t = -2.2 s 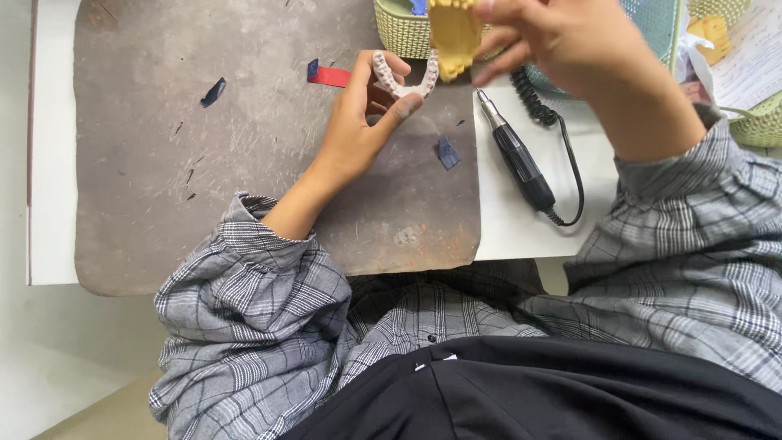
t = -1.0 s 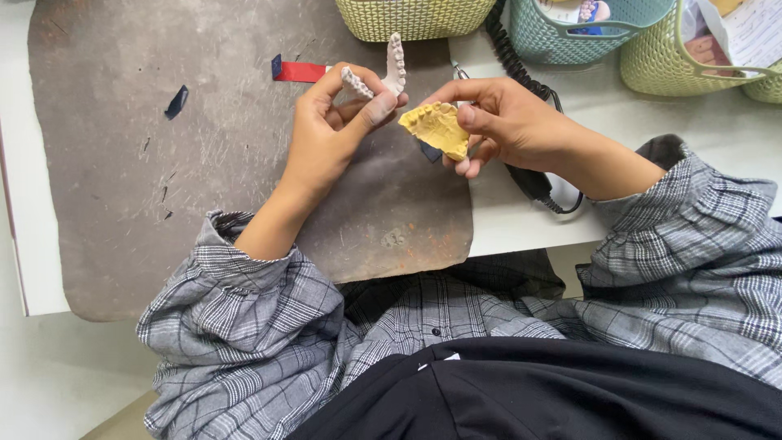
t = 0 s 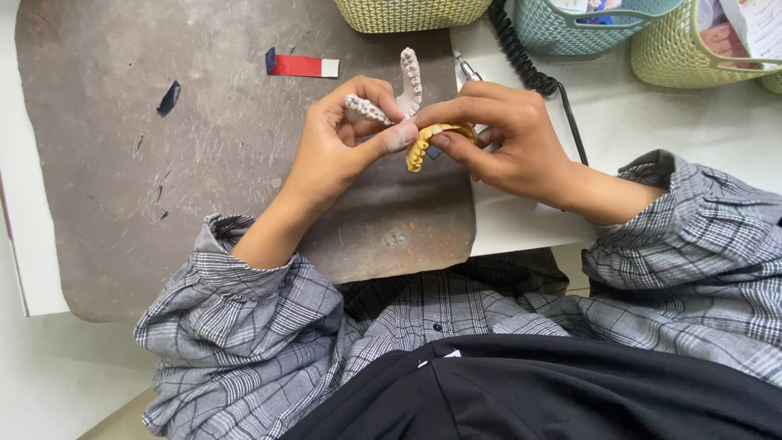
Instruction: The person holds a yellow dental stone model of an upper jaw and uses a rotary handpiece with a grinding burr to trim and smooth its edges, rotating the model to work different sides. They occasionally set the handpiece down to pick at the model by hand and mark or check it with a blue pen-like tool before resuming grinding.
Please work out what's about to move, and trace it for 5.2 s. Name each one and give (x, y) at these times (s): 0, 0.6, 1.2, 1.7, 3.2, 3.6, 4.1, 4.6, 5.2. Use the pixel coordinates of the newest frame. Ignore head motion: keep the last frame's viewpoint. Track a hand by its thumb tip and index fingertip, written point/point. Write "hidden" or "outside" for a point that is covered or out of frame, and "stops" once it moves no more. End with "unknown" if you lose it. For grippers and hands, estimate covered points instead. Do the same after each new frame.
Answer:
yellow dental stone model: (433, 137) (430, 146) (433, 139) (416, 142) (421, 156) (429, 162) stops
grey-white U-shaped dental arch model: (393, 105) (391, 127) (369, 80) stops
left hand: (406, 131)/(393, 115) (392, 115)/(387, 105) (409, 139)/(384, 106) (415, 139)/(413, 118) (426, 153)/(428, 125) (440, 176)/(430, 124) (435, 180)/(433, 129) (421, 155)/(427, 131) (416, 154)/(425, 130)
right hand: (435, 135)/(420, 116) (435, 146)/(412, 130) (437, 145)/(417, 120) (432, 167)/(415, 113) (443, 188)/(418, 139) (468, 180)/(421, 145) (483, 169)/(428, 148) (437, 199)/(430, 142) (432, 197)/(430, 135)

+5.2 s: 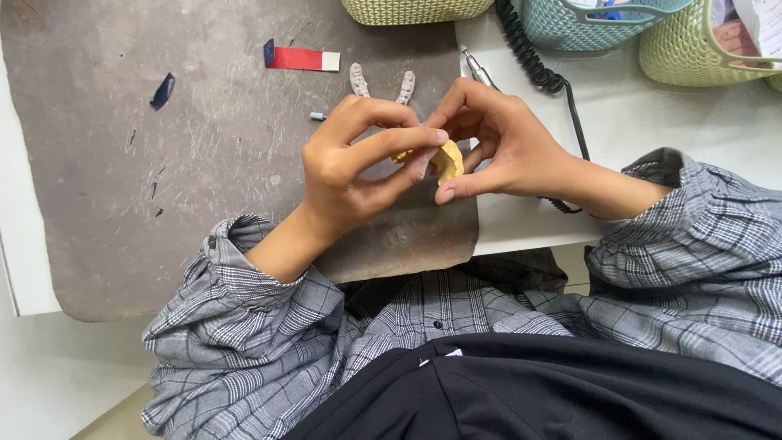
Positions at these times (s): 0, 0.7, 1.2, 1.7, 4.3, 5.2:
yellow dental stone model: (442, 156) (434, 151) (426, 141) (424, 130) (408, 122) (404, 115)
left hand: (425, 152)/(435, 128) (427, 140)/(434, 121) (430, 149)/(432, 115) (431, 148)/(426, 96) (354, 111)/(449, 118) (361, 78)/(443, 120)
right hand: (442, 195)/(438, 132) (440, 189)/(436, 128) (445, 167)/(432, 124) (442, 129)/(417, 115) unknown

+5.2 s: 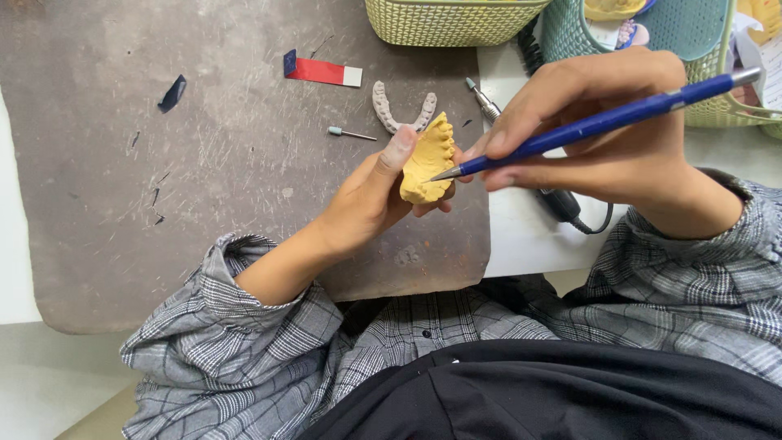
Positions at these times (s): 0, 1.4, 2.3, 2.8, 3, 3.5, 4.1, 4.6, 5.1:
yellow dental stone model: (429, 161) (442, 175) (443, 187) (439, 185) (440, 187) (447, 209) (449, 202) (456, 208) (457, 208)
blue mechanical pencil: (599, 125) (627, 135) (635, 152) (635, 152) (637, 151) (635, 212) (596, 154) (579, 145) (634, 154)
left hand: (397, 128)/(461, 165) (412, 156)/(471, 164) (413, 163)/(478, 171) (409, 163)/(473, 173) (409, 164)/(475, 180) (425, 192)/(478, 189) (428, 206)/(431, 170) (443, 238)/(444, 165) (447, 253)/(445, 172)
right hand: (515, 158)/(508, 137) (502, 175)/(514, 150) (510, 192)/(518, 174) (506, 191)/(514, 176) (510, 195)/(519, 175) (532, 217)/(523, 189) (499, 178)/(530, 156) (491, 158)/(514, 132) (548, 170)/(551, 148)

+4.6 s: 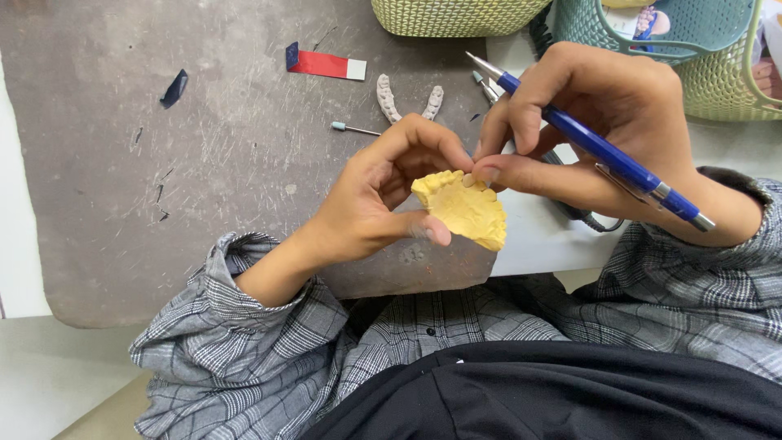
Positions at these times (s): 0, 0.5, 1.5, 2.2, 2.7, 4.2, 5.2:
yellow dental stone model: (462, 208) (463, 208) (463, 201) (469, 192) (469, 197) (454, 218) (452, 225)
blue mechanical pencil: (593, 143) (652, 154) (637, 168) (609, 169) (603, 170) (653, 180) (626, 232)
left hand: (449, 240)/(450, 164) (453, 254)/(451, 171) (449, 234)/(444, 163) (464, 219)/(451, 161) (462, 226)/(456, 168) (444, 255)/(450, 175) (447, 260)/(439, 185)
right hand: (499, 156)/(523, 130) (559, 170)/(562, 147) (536, 164)/(537, 136) (493, 163)/(527, 147) (486, 175)/(527, 167) (630, 176)/(591, 104) (536, 236)/(549, 202)

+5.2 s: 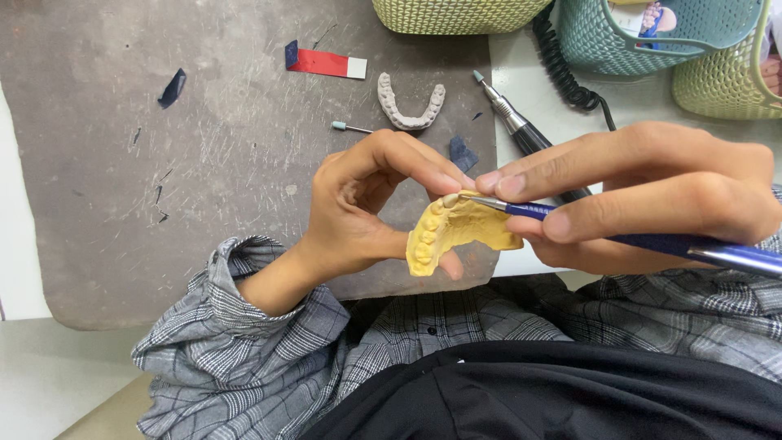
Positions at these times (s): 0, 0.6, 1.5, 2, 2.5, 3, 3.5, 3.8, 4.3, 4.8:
yellow dental stone model: (455, 227) (454, 228) (453, 227) (455, 229) (457, 229) (453, 227) (443, 223) (439, 208) (442, 189) (447, 197)
blue mechanical pencil: (635, 237) (633, 248) (634, 250) (629, 263) (632, 280) (628, 281) (658, 90) (498, 161) (497, 163) (494, 167)
left hand: (450, 263)/(442, 187) (450, 263)/(439, 188) (449, 264)/(438, 188) (457, 264)/(450, 191) (459, 258)/(456, 193) (459, 256)/(454, 192) (426, 250)/(442, 175) (410, 223)/(447, 168) (414, 178)/(467, 171) (422, 186)/(466, 175)
right hand: (541, 240)/(556, 206) (543, 254)/(544, 217) (532, 243)/(548, 213) (541, 244)/(522, 207) (541, 256)/(564, 247) (530, 254)/(558, 251) (540, 135)/(559, 91) (509, 184)/(493, 135) (502, 153)/(501, 148) (513, 181)/(477, 193)

